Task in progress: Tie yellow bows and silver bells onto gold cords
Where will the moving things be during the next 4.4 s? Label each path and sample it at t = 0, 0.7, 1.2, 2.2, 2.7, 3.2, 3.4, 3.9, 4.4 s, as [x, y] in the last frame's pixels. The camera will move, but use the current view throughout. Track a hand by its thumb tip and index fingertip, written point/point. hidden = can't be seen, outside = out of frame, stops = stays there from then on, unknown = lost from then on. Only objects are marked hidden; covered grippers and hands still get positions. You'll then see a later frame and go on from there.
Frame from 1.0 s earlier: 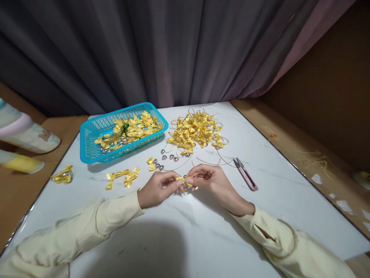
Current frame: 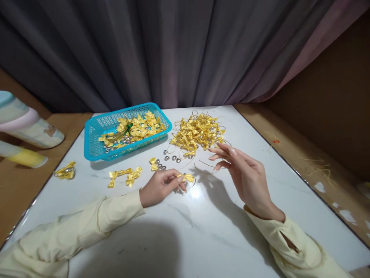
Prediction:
left hand: [184, 178]/[184, 186] [184, 173]/[185, 181] [184, 173]/[185, 181] [184, 170]/[182, 179] [183, 171]/[180, 177] stops
right hand: [231, 149]/[219, 146] [192, 178]/[193, 191] [192, 181]/[191, 190] [189, 184]/[187, 189] [189, 186]/[186, 189] [187, 182]/[186, 188] [187, 183]/[186, 188] [188, 185]/[186, 189] [190, 188]/[186, 188]

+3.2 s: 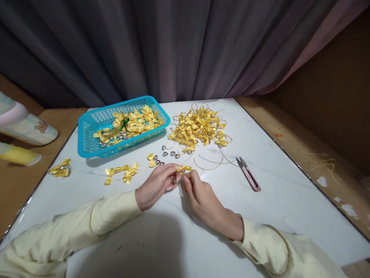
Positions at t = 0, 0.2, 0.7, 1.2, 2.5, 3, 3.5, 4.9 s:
left hand: [181, 168]/[179, 176] [181, 167]/[179, 176] [182, 168]/[176, 174] [182, 168]/[177, 176] [182, 168]/[179, 179] [181, 168]/[179, 178] [180, 169]/[178, 177] [179, 181]/[182, 183]
right hand: [185, 179]/[185, 184] [185, 180]/[185, 185] [187, 182]/[185, 186] [189, 185]/[185, 185] [188, 178]/[189, 185] [187, 176]/[187, 181] [188, 184]/[183, 187] [193, 175]/[193, 173]

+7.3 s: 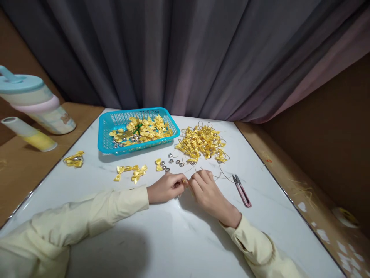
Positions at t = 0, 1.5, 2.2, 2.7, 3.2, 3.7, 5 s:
yellow ribbon bow with silver bell and gold cord: [186, 183] [192, 186] [191, 180] [193, 180] [195, 182] [195, 181] [190, 178]
sewing needle with yellow thread: hidden [328, 129] [259, 168] hidden hidden hidden hidden
left hand: [183, 186]/[183, 190] [190, 186]/[188, 192] [190, 179]/[188, 184] [192, 180]/[190, 186] [192, 182]/[191, 186] [191, 182]/[191, 186] [189, 182]/[188, 184]
right hand: [191, 184]/[191, 189] [357, 120]/[336, 124] [264, 167]/[254, 173] [195, 190]/[192, 193] [190, 188]/[188, 193] [189, 187]/[187, 193] [192, 194]/[198, 182]

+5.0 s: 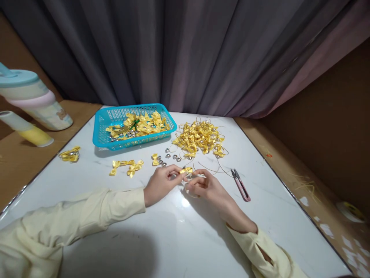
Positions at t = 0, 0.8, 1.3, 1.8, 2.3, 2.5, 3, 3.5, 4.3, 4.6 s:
yellow ribbon bow with silver bell and gold cord: [186, 171] [190, 179] [190, 179] [192, 183] [188, 176] [187, 175] [185, 171] [183, 167] [187, 173] [188, 172]
sewing needle with yellow thread: hidden hidden hidden hidden hidden hidden [196, 176] [185, 196] hidden hidden
left hand: [185, 175]/[184, 177] [187, 183]/[188, 187] [186, 183]/[187, 187] [188, 188]/[190, 193] [185, 179]/[187, 184] [184, 178]/[186, 182] [183, 174]/[184, 177] [182, 170]/[183, 173] [186, 176]/[186, 179] [187, 175]/[187, 178]
right hand: [187, 185]/[194, 175] [194, 169]/[194, 176] [200, 191]/[193, 199] [198, 175]/[198, 182] [199, 177]/[196, 183] [196, 175]/[201, 185] [197, 179]/[200, 190] [201, 204]/[187, 196] [185, 185]/[189, 184] [184, 184]/[184, 182]

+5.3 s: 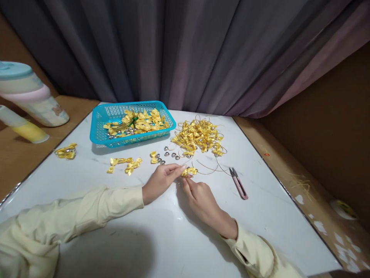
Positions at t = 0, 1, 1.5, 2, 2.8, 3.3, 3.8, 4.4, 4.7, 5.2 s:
yellow ribbon bow with silver bell and gold cord: [188, 171] [184, 166] [182, 163] [183, 164] [184, 169] [188, 169] [189, 170] [187, 171] stops
sewing needle with yellow thread: hidden [203, 173] [229, 172] [322, 187] [358, 141] [185, 178] [189, 176] [195, 173] [197, 171] [193, 180]
left hand: [187, 167]/[189, 176] [185, 167]/[184, 170] [182, 163]/[181, 168] [182, 164]/[181, 169] [184, 168]/[183, 173] [186, 169]/[186, 172] [186, 172]/[187, 174] [188, 174]/[185, 175] stops
right hand: [184, 180]/[183, 189] [203, 170]/[199, 165] [230, 172]/[225, 171] [323, 198]/[315, 186] [346, 137]/[334, 131] [184, 178]/[183, 190] [183, 177]/[181, 188] [181, 180]/[179, 189] [196, 175]/[200, 168] [192, 178]/[196, 187]

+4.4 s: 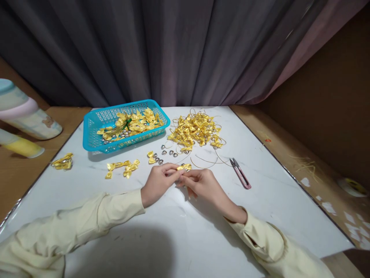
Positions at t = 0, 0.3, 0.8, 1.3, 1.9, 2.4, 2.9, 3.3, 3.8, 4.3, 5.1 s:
yellow ribbon bow with silver bell and gold cord: [184, 168] [184, 166] [183, 167] [187, 174] [185, 180] [186, 172] [186, 169] stops
sewing needle with yellow thread: [192, 168] [195, 167] [191, 176] [189, 163] [193, 171] [196, 177] hidden hidden hidden hidden hidden
left hand: [185, 171]/[184, 172] [184, 169]/[183, 171] [183, 170]/[182, 173] [186, 178]/[188, 180] [184, 183]/[187, 188] [185, 176]/[187, 181] [183, 173]/[185, 175] [187, 173]/[187, 174] [186, 171]/[186, 172] stops
right hand: [179, 177]/[179, 187] [194, 171]/[198, 163] [190, 174]/[195, 183] [185, 160]/[193, 171] [183, 178]/[191, 188] [194, 174]/[199, 185] [199, 191]/[186, 180] [192, 187]/[185, 179] [186, 183]/[183, 180] [183, 179]/[180, 185] [184, 179]/[188, 187]

